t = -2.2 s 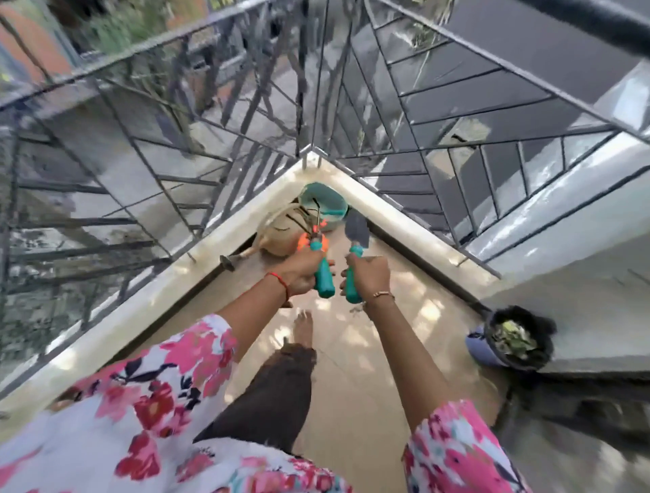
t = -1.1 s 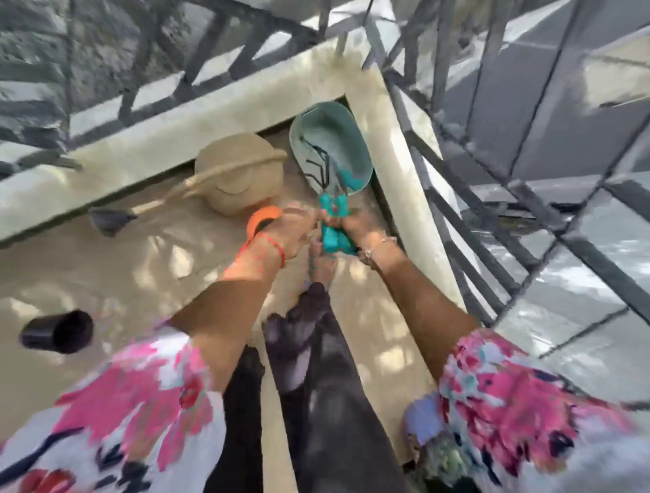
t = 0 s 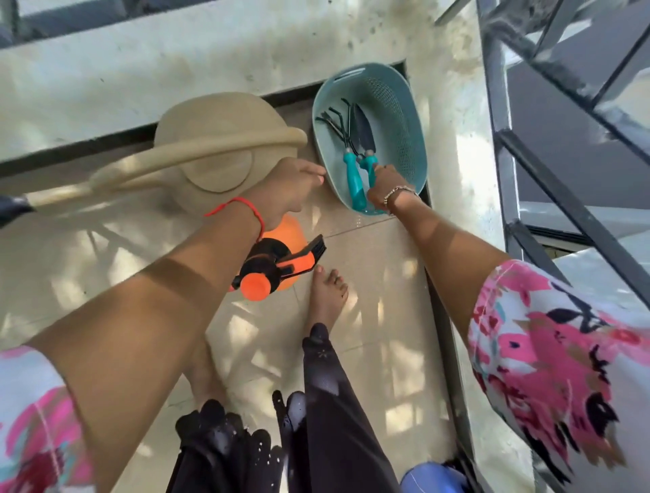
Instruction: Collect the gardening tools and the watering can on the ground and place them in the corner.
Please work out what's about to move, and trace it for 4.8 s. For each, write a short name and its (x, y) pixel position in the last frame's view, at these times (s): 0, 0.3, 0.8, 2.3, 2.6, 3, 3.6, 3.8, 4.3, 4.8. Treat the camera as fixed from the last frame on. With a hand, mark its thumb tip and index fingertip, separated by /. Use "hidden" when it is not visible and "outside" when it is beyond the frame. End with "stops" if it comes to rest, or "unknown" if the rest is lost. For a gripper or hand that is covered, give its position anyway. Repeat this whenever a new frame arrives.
left hand: (319, 176)/(330, 170) (301, 181)/(313, 173) outside unknown

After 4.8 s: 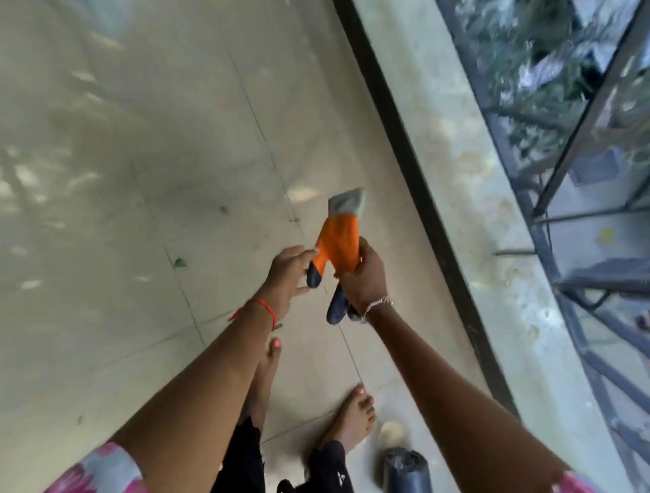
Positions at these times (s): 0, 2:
orange and grey gardening glove: (341, 242) (139, 54)
left hand: (317, 248)/(309, 245) (121, 101)/(130, 100)
right hand: (344, 273)/(339, 247) outside

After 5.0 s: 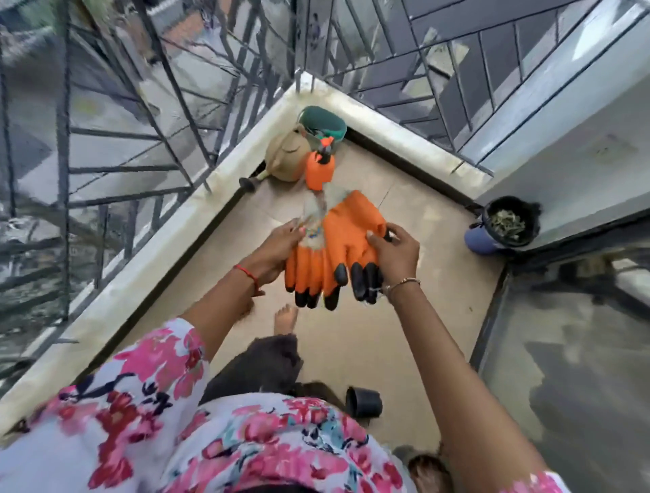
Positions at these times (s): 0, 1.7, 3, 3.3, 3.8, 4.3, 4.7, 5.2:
orange and grey gardening glove: (309, 256) (387, 60) hidden hidden hidden hidden hidden hidden
orange and grey gardening glove: (353, 234) (354, 66) (312, 126) (313, 113) (320, 117) stops
left hand: (306, 232)/(316, 226) (365, 55)/(369, 48) (321, 124)/(311, 123) (321, 115)/(318, 115) (285, 65)/(280, 63) (302, 92)/(285, 93) (347, 153)/(330, 157) (344, 225)/(332, 227)
right hand: (367, 235)/(373, 228) (373, 33)/(372, 42) (329, 120)/(325, 117) (324, 113)/(318, 112) (292, 50)/(282, 60) (294, 50)/(281, 58) (321, 116)/(310, 126) (313, 194)/(306, 199)

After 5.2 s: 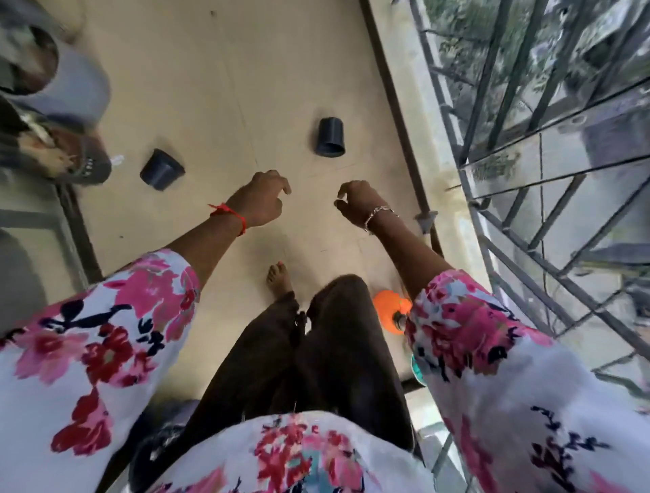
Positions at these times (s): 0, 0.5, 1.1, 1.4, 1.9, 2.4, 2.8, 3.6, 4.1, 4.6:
small black plastic pot: (329, 137) (329, 137) (317, 150) (286, 138) (149, 158) (115, 186) (96, 136) (102, 127) stops
small black plastic pot: (161, 170) (161, 170) (161, 170) (161, 170) (161, 170) (161, 170) (161, 170) (161, 170) (157, 167) (123, 155)
left hand: (273, 198)/(286, 191) (304, 157)/(308, 145) (311, 157)/(301, 144) (263, 129)/(253, 127) (84, 175)/(92, 181) (72, 196)/(71, 192) (74, 167)/(75, 169) (110, 170)/(112, 171) (133, 169)/(135, 178) (113, 176)/(122, 180)
right hand: (338, 203)/(342, 198) (343, 157)/(350, 139) (332, 144)/(330, 145) (294, 119)/(288, 112) (132, 149)/(139, 139) (98, 175)/(107, 169) (92, 145)/(85, 140) (130, 146)/(151, 134) (156, 172)/(162, 171) (124, 167)/(134, 168)

